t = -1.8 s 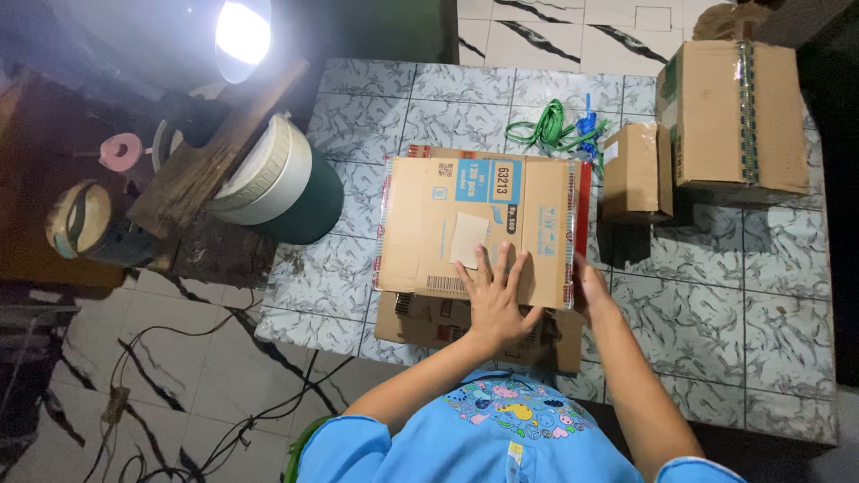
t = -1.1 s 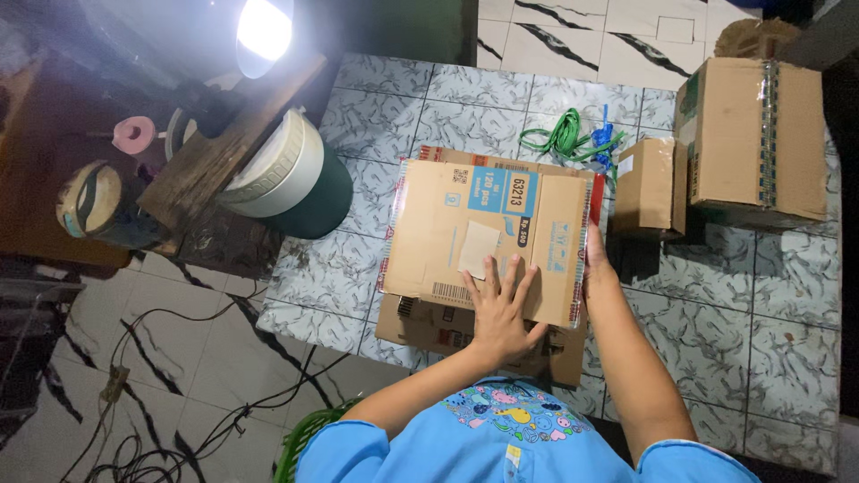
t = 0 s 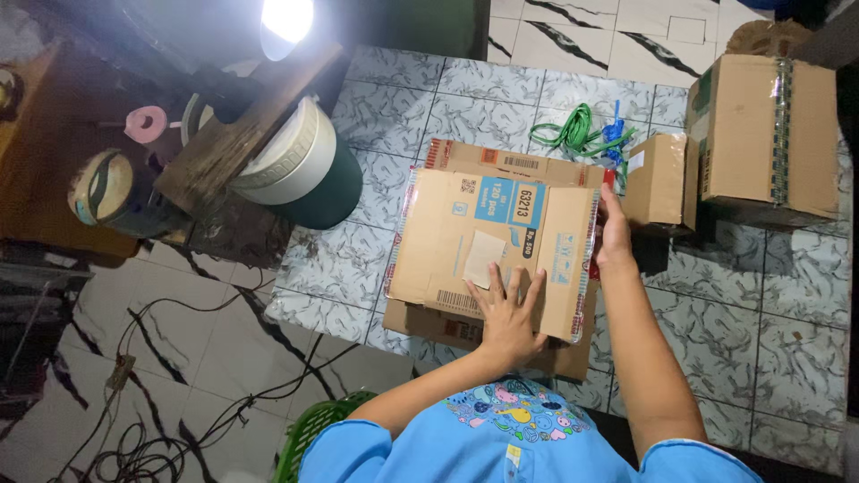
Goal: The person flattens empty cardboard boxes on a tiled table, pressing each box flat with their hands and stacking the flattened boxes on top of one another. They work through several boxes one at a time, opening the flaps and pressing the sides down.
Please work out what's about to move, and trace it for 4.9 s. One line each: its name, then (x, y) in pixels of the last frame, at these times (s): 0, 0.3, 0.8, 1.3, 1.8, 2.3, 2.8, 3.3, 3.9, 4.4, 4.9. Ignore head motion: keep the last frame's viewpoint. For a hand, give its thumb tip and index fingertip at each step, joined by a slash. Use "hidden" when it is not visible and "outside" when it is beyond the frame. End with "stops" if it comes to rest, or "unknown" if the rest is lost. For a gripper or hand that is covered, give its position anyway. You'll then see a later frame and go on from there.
cardboard box with blue printed label: (493, 250) (491, 250) (494, 265) (497, 262) (504, 253) (504, 253) (503, 246) (502, 246) (502, 244) (507, 240) (507, 233)
left hand: (546, 336)/(540, 270) (549, 337)/(539, 272) (488, 274)/(464, 239) (426, 242)/(407, 230) (436, 232)/(417, 216) (440, 241)/(421, 226) (442, 243)/(422, 223) (444, 243)/(424, 222) (521, 272)/(509, 226) (531, 270)/(518, 222) (558, 250)/(548, 209)
right hand: (609, 187)/(584, 189) (576, 204)/(574, 194) (561, 233)/(572, 209) (557, 245)/(574, 220) (566, 245)/(586, 218) (555, 252)/(587, 226) (557, 249)/(577, 217) (552, 251)/(575, 221) (549, 248)/(572, 220) (556, 246)/(578, 223) (591, 249)/(616, 228)

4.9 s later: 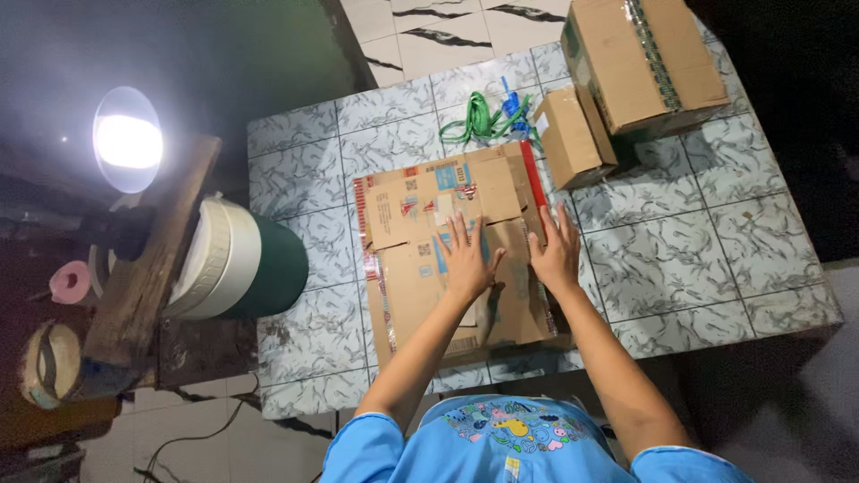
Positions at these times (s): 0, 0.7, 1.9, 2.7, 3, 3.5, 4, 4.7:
large cardboard box with blue-green tape: (644, 60) (644, 60) (653, 45) (666, 52) (687, 55) (706, 10) (568, 70) (461, 195)
left hand: (503, 251)/(476, 217) (603, 205)/(580, 164) (639, 137)/(616, 99) (636, 136)/(632, 100) (642, 140)/(646, 102) (642, 139)/(658, 88) (536, 208)/(529, 162) (437, 299)/(429, 266)
right hand: (532, 237)/(545, 209) (629, 188)/(649, 156) (702, 108)/(736, 75) (708, 118)/(738, 96) (722, 125)/(755, 102) (750, 115)/(794, 83) (633, 178)/(666, 143) (514, 273)/(537, 244)

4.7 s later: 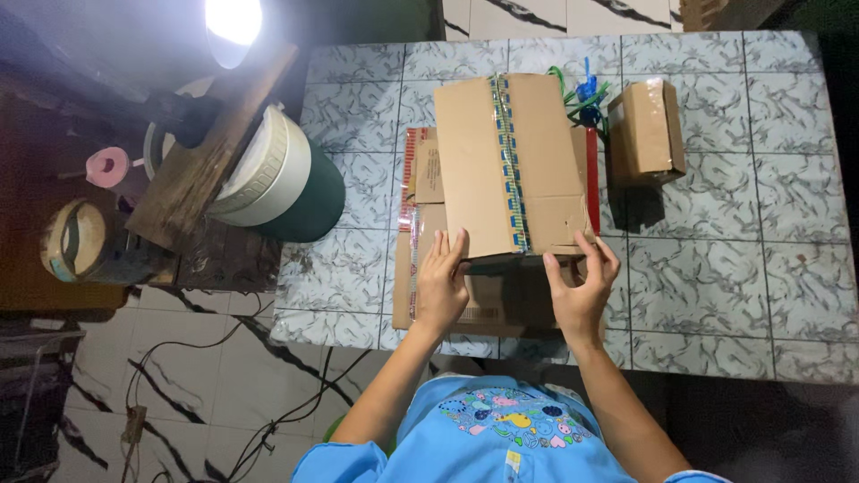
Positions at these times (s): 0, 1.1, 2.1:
large cardboard box with blue-green tape: (511, 168) (503, 193) (504, 193)
left hand: (461, 267)/(462, 230) (501, 285)/(491, 229) (471, 267)/(487, 230)
right hand: (547, 258)/(578, 234) (518, 284)/(544, 234) (518, 277)/(539, 235)

